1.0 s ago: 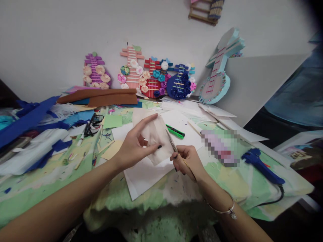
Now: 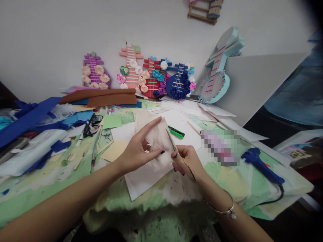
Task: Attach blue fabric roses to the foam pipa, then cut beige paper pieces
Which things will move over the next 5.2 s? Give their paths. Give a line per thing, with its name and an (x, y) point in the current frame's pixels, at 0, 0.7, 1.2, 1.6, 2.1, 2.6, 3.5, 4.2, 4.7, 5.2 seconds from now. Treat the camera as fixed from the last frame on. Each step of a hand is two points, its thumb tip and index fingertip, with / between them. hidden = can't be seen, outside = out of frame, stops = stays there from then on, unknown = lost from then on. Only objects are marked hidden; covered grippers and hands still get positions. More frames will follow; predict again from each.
thin beige paper sheet: (160, 142) (160, 142) (160, 142) (161, 144) (163, 145) (162, 145) (163, 145) (160, 151) (158, 146) (156, 147)
left hand: (163, 150)/(163, 119) (164, 150)/(163, 119) (164, 149)/(163, 118) (165, 153)/(165, 121) (167, 156)/(167, 122) (166, 155)/(167, 122) (167, 157)/(165, 123) (161, 143)/(161, 122) (158, 138)/(154, 116) (157, 140)/(155, 118)
right hand: (170, 153)/(175, 164) (165, 155)/(176, 163) (167, 153)/(175, 163) (170, 151)/(172, 161) (169, 151)/(174, 161) (167, 152)/(173, 160) (171, 148)/(178, 161) (172, 146)/(176, 159) (170, 149)/(178, 163) (168, 151)/(178, 164)

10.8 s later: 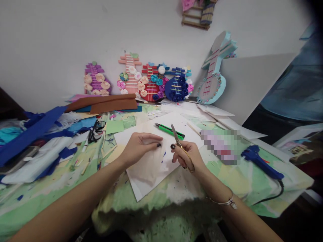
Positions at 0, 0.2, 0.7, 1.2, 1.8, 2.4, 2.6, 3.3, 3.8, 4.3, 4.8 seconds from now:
gold-handled scissors: (179, 145) (176, 147) (186, 148) (189, 166) (193, 151) (189, 150) (191, 149) (190, 166) (186, 164) stops
thin beige paper sheet: (150, 163) (152, 166) (152, 168) (151, 170) (153, 167) (152, 173) (152, 171) (151, 175) (152, 177) stops
narrow beige paper strip: (163, 165) (164, 168) (167, 170) (164, 174) (168, 175) (173, 167) (172, 172) hidden hidden hidden hidden
left hand: (160, 145)/(163, 140) (163, 149)/(166, 140) (161, 149)/(164, 141) (163, 153)/(165, 143) (163, 148)/(163, 138) (166, 154)/(168, 144) (166, 154)/(167, 144) (166, 157)/(169, 146) (167, 161)/(171, 150) stops
right hand: (171, 146)/(172, 153) (168, 151)/(170, 151) (178, 156)/(181, 159) (187, 172)/(190, 179) (181, 160)/(187, 160) (174, 155)/(183, 154) (180, 149)/(184, 152) (186, 175)/(187, 179) (180, 172)/(184, 176) stops

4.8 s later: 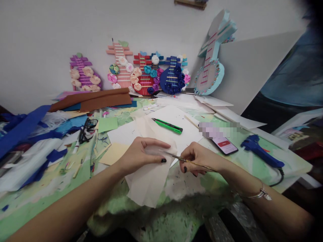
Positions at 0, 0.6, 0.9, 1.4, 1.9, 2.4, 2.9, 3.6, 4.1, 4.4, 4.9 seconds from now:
gold-handled scissors: (183, 159) (183, 160) (182, 159) (185, 158) (182, 158) (179, 158) (180, 158) (179, 158) (179, 158) (178, 157) (180, 142)
thin beige paper sheet: (149, 177) (149, 177) (148, 177) (155, 168) (155, 169) (154, 170) (154, 169) (152, 169) (152, 169) (151, 170) (148, 154)
left hand: (165, 159)/(169, 147) (165, 159)/(169, 147) (165, 159)/(169, 147) (161, 151)/(163, 141) (163, 154)/(165, 144) (162, 155)/(166, 145) (163, 155)/(165, 145) (162, 155)/(165, 145) (162, 155)/(165, 144) (162, 156)/(165, 144) (151, 138)/(151, 125)
right hand: (179, 171)/(185, 173) (181, 171)/(183, 173) (180, 169)/(182, 171) (182, 168)/(187, 171) (177, 169)/(182, 171) (174, 170)/(180, 171) (175, 168)/(180, 171) (177, 167)/(178, 171) (174, 167)/(178, 170) (172, 168)/(179, 171) (172, 148)/(177, 153)

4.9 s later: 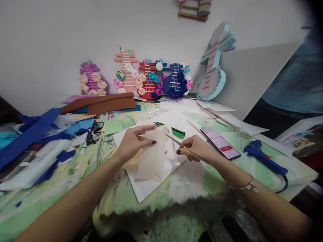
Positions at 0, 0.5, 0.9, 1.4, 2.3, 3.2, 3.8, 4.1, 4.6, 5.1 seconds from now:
gold-handled scissors: (183, 145) (172, 130) (170, 133) hidden hidden hidden (171, 142) (174, 140) (167, 138) (173, 136)
thin beige paper sheet: (152, 157) (146, 141) (148, 153) (149, 154) (155, 136) (150, 139) (143, 139) (145, 141) (149, 154) (146, 131)
narrow beige paper strip: (172, 149) (169, 164) (165, 177) (161, 197) stops
left hand: (156, 142)/(156, 129) (144, 127)/(137, 115) (149, 132)/(144, 115) (148, 132)/(143, 113) (147, 132)/(145, 122) (149, 134)/(149, 130) (143, 132)/(142, 130) (145, 135)/(143, 126) (152, 145)/(152, 134) (160, 144)/(158, 133)
right hand: (175, 152)/(180, 156) (170, 134)/(171, 135) (177, 139)/(171, 137) (159, 132)/(154, 133) (163, 138)/(163, 132) (157, 139)/(158, 141) (174, 145)/(175, 144) (172, 141)/(172, 136) (156, 148)/(166, 141) (159, 140)/(169, 137)

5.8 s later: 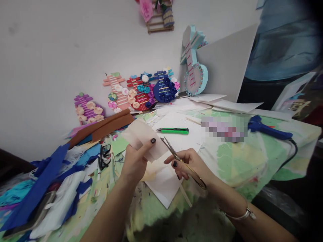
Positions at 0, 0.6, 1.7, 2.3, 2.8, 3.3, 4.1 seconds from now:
right hand: (169, 161)/(164, 165) (173, 168)/(168, 172) (173, 168)/(171, 174) (172, 168)/(172, 174) (170, 168)/(172, 175) (169, 171)/(174, 175) (173, 167)/(173, 175)

